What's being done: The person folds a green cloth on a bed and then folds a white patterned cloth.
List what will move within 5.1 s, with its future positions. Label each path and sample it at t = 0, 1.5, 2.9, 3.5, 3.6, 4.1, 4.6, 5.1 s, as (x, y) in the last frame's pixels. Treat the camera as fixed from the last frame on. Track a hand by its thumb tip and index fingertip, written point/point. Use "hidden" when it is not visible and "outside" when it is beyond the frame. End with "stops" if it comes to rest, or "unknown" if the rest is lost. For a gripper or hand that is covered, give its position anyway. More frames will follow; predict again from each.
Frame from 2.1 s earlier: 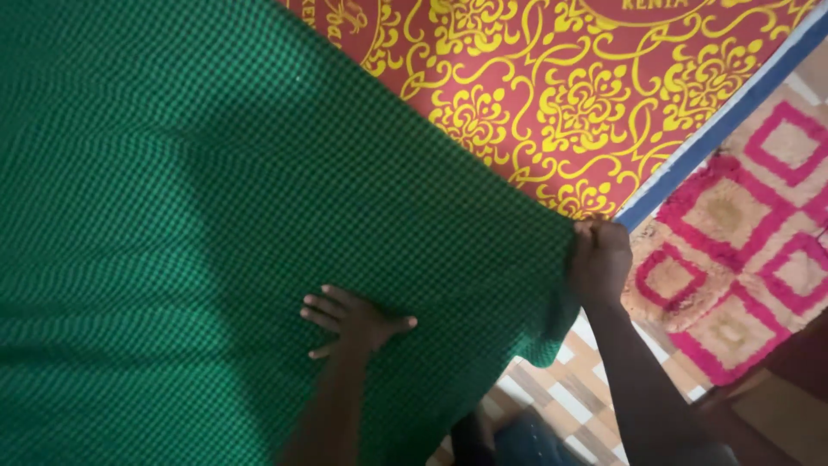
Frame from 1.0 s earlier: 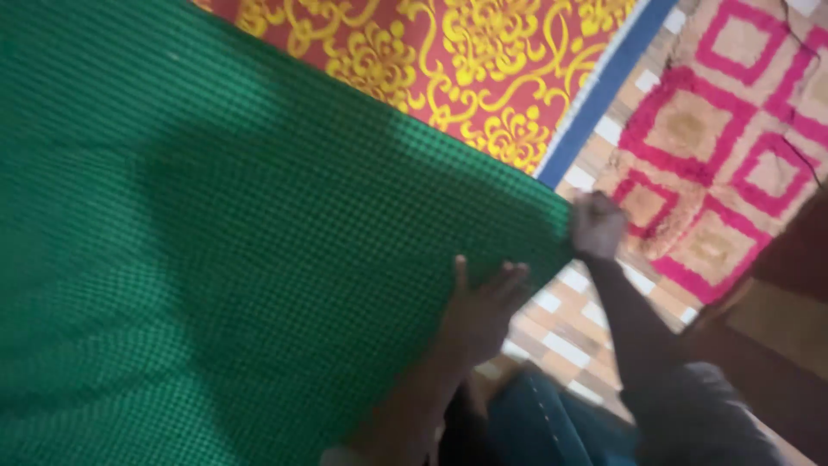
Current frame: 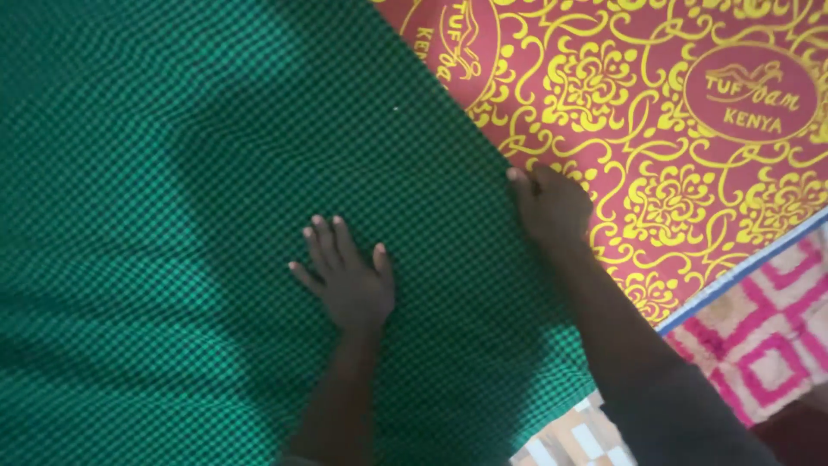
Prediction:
green checked cloth: (220, 207) (126, 185) (214, 220) (191, 272) (178, 292) (108, 409) outside outside
left hand: (377, 245)/(333, 221) (221, 249)/(156, 233) (245, 158)/(185, 139) (380, 388)/(337, 357) (373, 390)/(328, 361) outside outside outside
right hand: (510, 174)/(529, 189) (378, 45)/(414, 80) (456, 131)/(472, 152) (502, 216)/(521, 236) (522, 276)/(541, 286) outside/(547, 465) outside outside

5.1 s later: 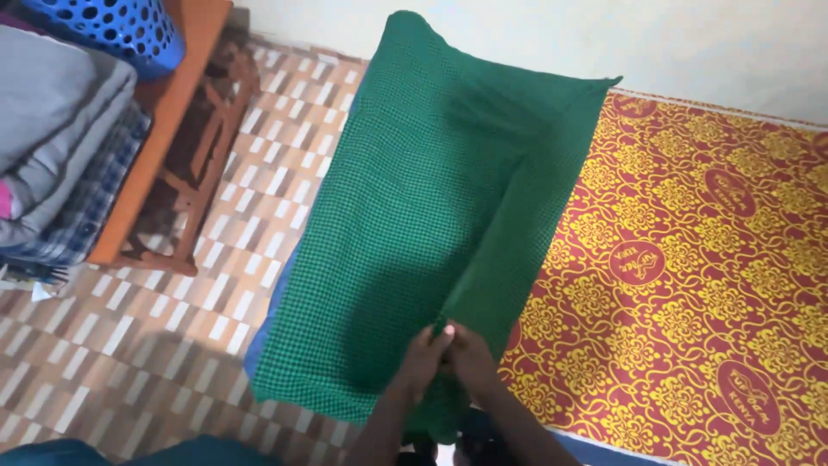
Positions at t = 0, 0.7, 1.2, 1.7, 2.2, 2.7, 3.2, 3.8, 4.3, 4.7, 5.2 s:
green checked cloth: (420, 227) (414, 253) (377, 296) (350, 291) (367, 307) (356, 330) (365, 349) (395, 350) (436, 340) (444, 358) (416, 389)
left hand: (443, 329)/(440, 328) (440, 362)/(448, 352) (308, 404)/(319, 394) (241, 396)/(260, 387) (280, 433)/(301, 421) (332, 462)/(344, 465) outside (432, 450)/(431, 457) (448, 373)/(458, 384) (421, 394)/(425, 407) (368, 420)/(364, 421)
right hand: (449, 339)/(443, 337) (444, 374)/(436, 372) (387, 390)/(386, 387) (375, 398)/(377, 395) (357, 439)/(374, 427) outside outside outside outside outside outside

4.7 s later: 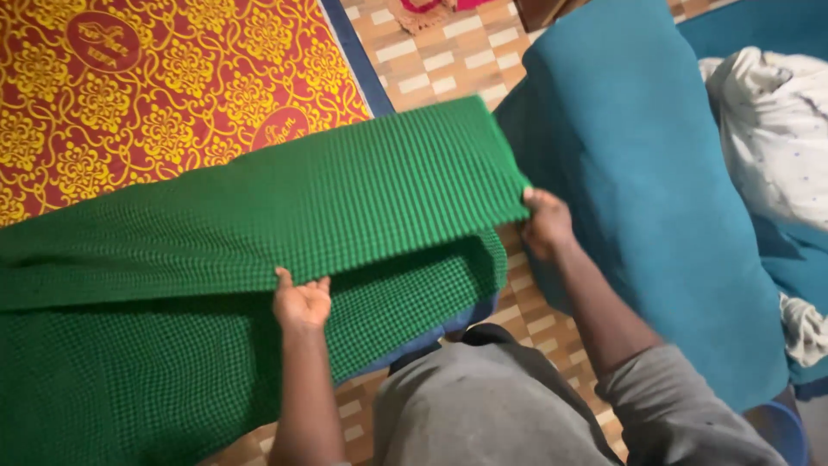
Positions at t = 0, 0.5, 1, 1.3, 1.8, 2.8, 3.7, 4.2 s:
green checked cloth: (207, 272) (280, 277) (302, 267) (251, 312) (143, 429) (139, 320) (9, 348) outside
left hand: (278, 268)/(296, 256) (336, 303)/(347, 301) (351, 319)/(354, 318) (384, 330)/(390, 329) (243, 453)/(251, 435) outside outside outside
right hand: (528, 191)/(522, 195) (558, 252)/(553, 253) (536, 256)/(538, 257) (522, 308)/(520, 310) (324, 401)/(324, 399) (141, 317)/(127, 341) (78, 361)/(71, 367) (68, 349)/(60, 358)

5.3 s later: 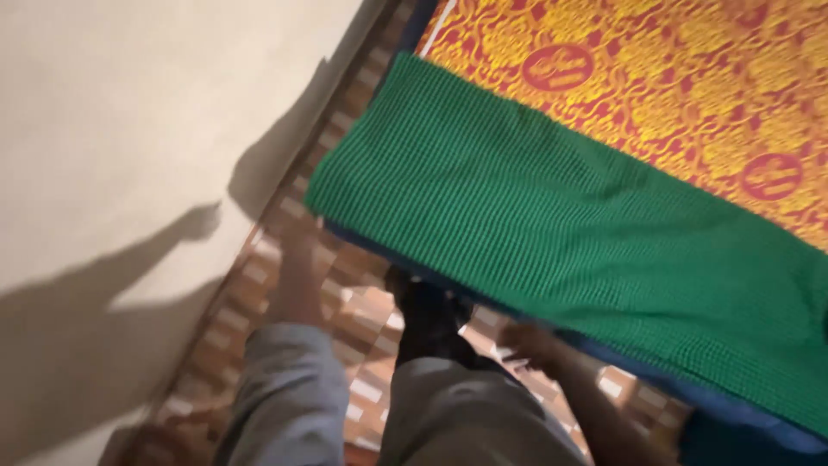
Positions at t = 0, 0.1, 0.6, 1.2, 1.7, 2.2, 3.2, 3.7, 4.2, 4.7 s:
green checked cloth: (569, 227) (569, 227) (558, 242) (522, 221) (518, 203) (549, 233) (549, 233) (549, 233) (549, 233) (609, 247)
left hand: (305, 200)/(305, 204) (303, 212)/(296, 218) (374, 134)/(364, 127) (411, 101)/(412, 88) (366, 42)/(362, 27) (367, 173)/(362, 146) (436, 260)/(438, 227) (543, 326)/(550, 315) (538, 337)/(536, 334) (630, 366)/(648, 322)
right hand: (508, 343)/(497, 335) (498, 345)/(496, 344) (478, 194)/(475, 197) (481, 176)/(473, 188) (454, 196)/(459, 207) (406, 233)/(445, 215) (509, 351)/(502, 353) (607, 403)/(597, 403) (643, 390)/(632, 391) (741, 413)/(727, 417)

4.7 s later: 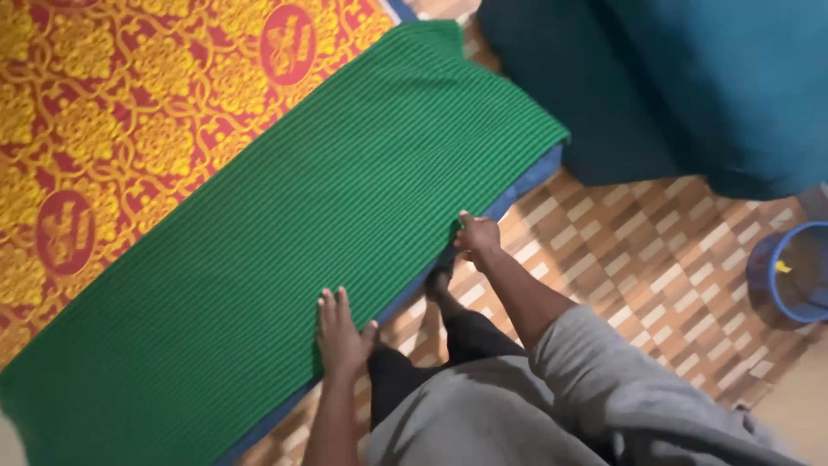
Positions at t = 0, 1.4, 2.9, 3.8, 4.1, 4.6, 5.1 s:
green checked cloth: (285, 246) (362, 165) (285, 269) (305, 251) (305, 251) (308, 237) (315, 219)
left hand: (374, 322)/(338, 287) (542, 139)/(512, 131) (436, 228)/(426, 230) (375, 207)/(362, 215) (341, 176)/(325, 186) (304, 108)/(301, 119) (358, 77)/(335, 68)
right hand: (462, 215)/(464, 223) (591, 45)/(575, 62) (510, 211)/(496, 203) (474, 81)/(471, 81) (412, 24)/(406, 15) (386, 15)/(387, 9) (423, 27)/(436, 39)

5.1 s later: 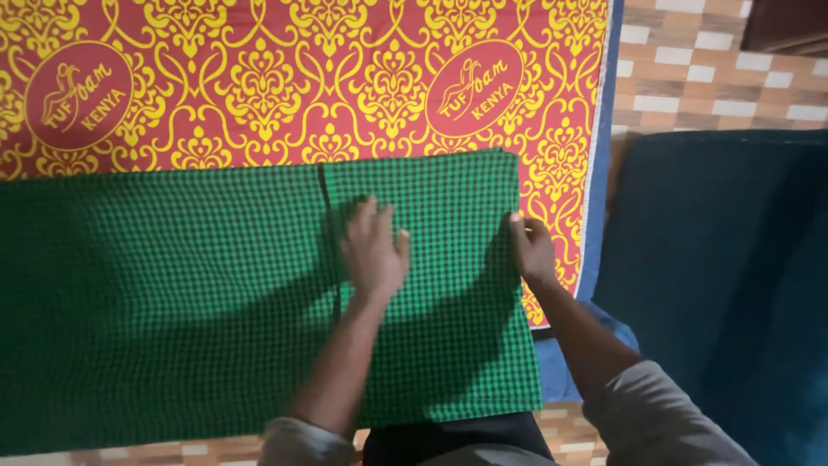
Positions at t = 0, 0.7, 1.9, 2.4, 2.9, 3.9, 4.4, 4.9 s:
green checked cloth: (272, 298) (269, 298) (281, 278) (282, 227) (292, 211) (201, 238) (179, 247) (242, 184)
left hand: (405, 232)/(389, 205) (428, 253)/(406, 225) (354, 131)/(343, 117) (429, 223)/(405, 188) (449, 319)/(416, 266) (437, 285)/(420, 279) (417, 295)/(416, 287) (372, 276)/(365, 279)
right hand: (516, 211)/(521, 220) (490, 163)/(494, 148) (536, 108)/(539, 120) (544, 190)/(533, 211) (566, 223)/(575, 230) (269, 393)/(244, 321) (428, 252)/(424, 260) (452, 187)/(464, 190)

